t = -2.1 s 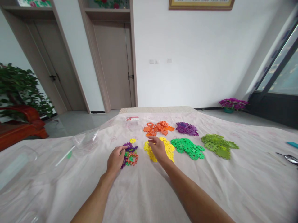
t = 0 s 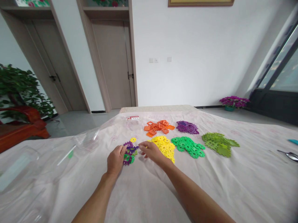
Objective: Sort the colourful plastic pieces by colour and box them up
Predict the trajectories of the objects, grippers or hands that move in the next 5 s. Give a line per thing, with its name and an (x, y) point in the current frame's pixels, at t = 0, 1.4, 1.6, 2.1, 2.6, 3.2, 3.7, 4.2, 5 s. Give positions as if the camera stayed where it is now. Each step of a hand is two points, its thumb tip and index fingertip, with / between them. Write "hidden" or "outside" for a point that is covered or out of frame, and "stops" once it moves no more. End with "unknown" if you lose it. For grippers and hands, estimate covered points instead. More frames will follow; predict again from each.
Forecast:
purple lattice piece: (132, 148) (132, 148) (132, 148) (137, 151) (138, 152) (141, 150) (149, 135) hidden hidden
left hand: (125, 147)/(125, 153) (128, 150)/(129, 145) (129, 149)/(133, 149) (127, 149)/(130, 149) (133, 153)/(135, 147) (133, 153)/(135, 149) stops
right hand: (140, 148)/(139, 148) (163, 136)/(160, 133) (153, 143)/(148, 141) (139, 156)/(136, 151) (139, 156)/(138, 153) (142, 150)/(142, 153) (152, 138)/(151, 142) (171, 131)/(172, 130) (155, 140)/(150, 138)

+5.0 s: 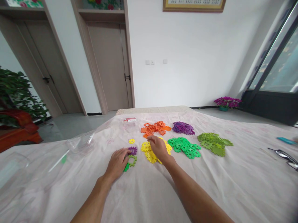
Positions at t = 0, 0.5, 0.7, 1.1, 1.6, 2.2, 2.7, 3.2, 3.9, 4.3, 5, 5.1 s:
purple notched piece: (133, 151) (133, 155) (134, 154) (139, 149) hidden hidden hidden hidden hidden hidden hidden hidden
left hand: (128, 157)/(132, 153) (127, 159)/(132, 157) (128, 159)/(133, 155) (127, 159)/(133, 153) (128, 158)/(133, 156) (128, 158)/(133, 155) (127, 155)/(131, 153) (117, 152)/(121, 150) stops
right hand: (151, 141)/(147, 140) (134, 159)/(135, 154) (135, 160)/(134, 149) (141, 154)/(137, 144) (165, 132)/(168, 131) (144, 151)/(138, 148) (138, 162)/(132, 163) (138, 158)/(133, 156) (134, 153)/(132, 153) (131, 147)/(128, 139) (131, 147)/(130, 146) (131, 148)/(130, 148)

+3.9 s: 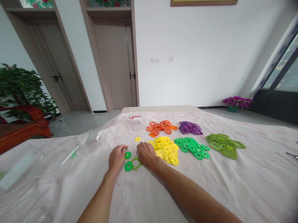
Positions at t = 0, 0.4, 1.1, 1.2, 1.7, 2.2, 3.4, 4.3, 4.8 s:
green snowflake disc: (129, 166) (129, 166) (129, 166) (129, 166) (129, 166) (129, 166) (129, 166) (129, 168) (138, 156)
right hand: (141, 152)/(139, 151) (138, 145)/(135, 137) (138, 145)/(136, 144) (137, 146)/(136, 146) (152, 145)/(149, 141) (132, 169)/(132, 157) (203, 133)/(204, 137) (128, 175)/(130, 167) (141, 154)/(143, 160)

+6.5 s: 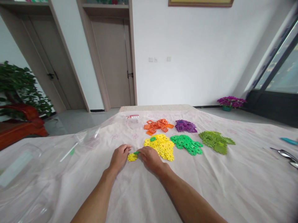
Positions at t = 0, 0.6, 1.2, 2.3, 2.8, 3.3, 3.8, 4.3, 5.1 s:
green snowflake disc: (153, 139) (153, 139) hidden (151, 143) (160, 135) hidden hidden hidden hidden
large yellow snowflake disc: (132, 157) (132, 157) (132, 157) (132, 157) (132, 157) (132, 157) (132, 157) (132, 157) (135, 152)
right hand: (140, 153)/(137, 154) (183, 132)/(181, 129) (151, 143)/(149, 139) (152, 141)/(150, 141) (163, 135)/(161, 133) (170, 135)/(166, 131) (132, 168)/(132, 159) (132, 161)/(133, 158) (136, 154)/(135, 155)

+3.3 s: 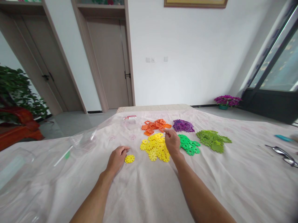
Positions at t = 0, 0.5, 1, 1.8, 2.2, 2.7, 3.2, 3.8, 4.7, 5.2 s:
right hand: (168, 135)/(163, 132) (129, 170)/(129, 161) (129, 163)/(130, 160) (133, 156)/(133, 157) (132, 156)/(133, 158) (133, 156)/(132, 155) (134, 156)/(133, 158) stops

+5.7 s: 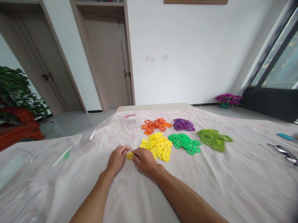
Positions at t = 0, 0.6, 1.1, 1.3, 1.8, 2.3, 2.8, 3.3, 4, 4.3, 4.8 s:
large yellow snowflake disc: (130, 156) (145, 138) hidden hidden hidden hidden hidden hidden hidden hidden hidden
right hand: (134, 156)/(132, 158) (148, 139)/(145, 138) (166, 134)/(164, 135) (168, 134)/(166, 138) (167, 135)/(165, 140) (168, 134)/(166, 139) (168, 134)/(165, 136) (167, 136)/(165, 139) (165, 137)/(164, 141) (165, 137)/(163, 141) (165, 138)/(162, 139)

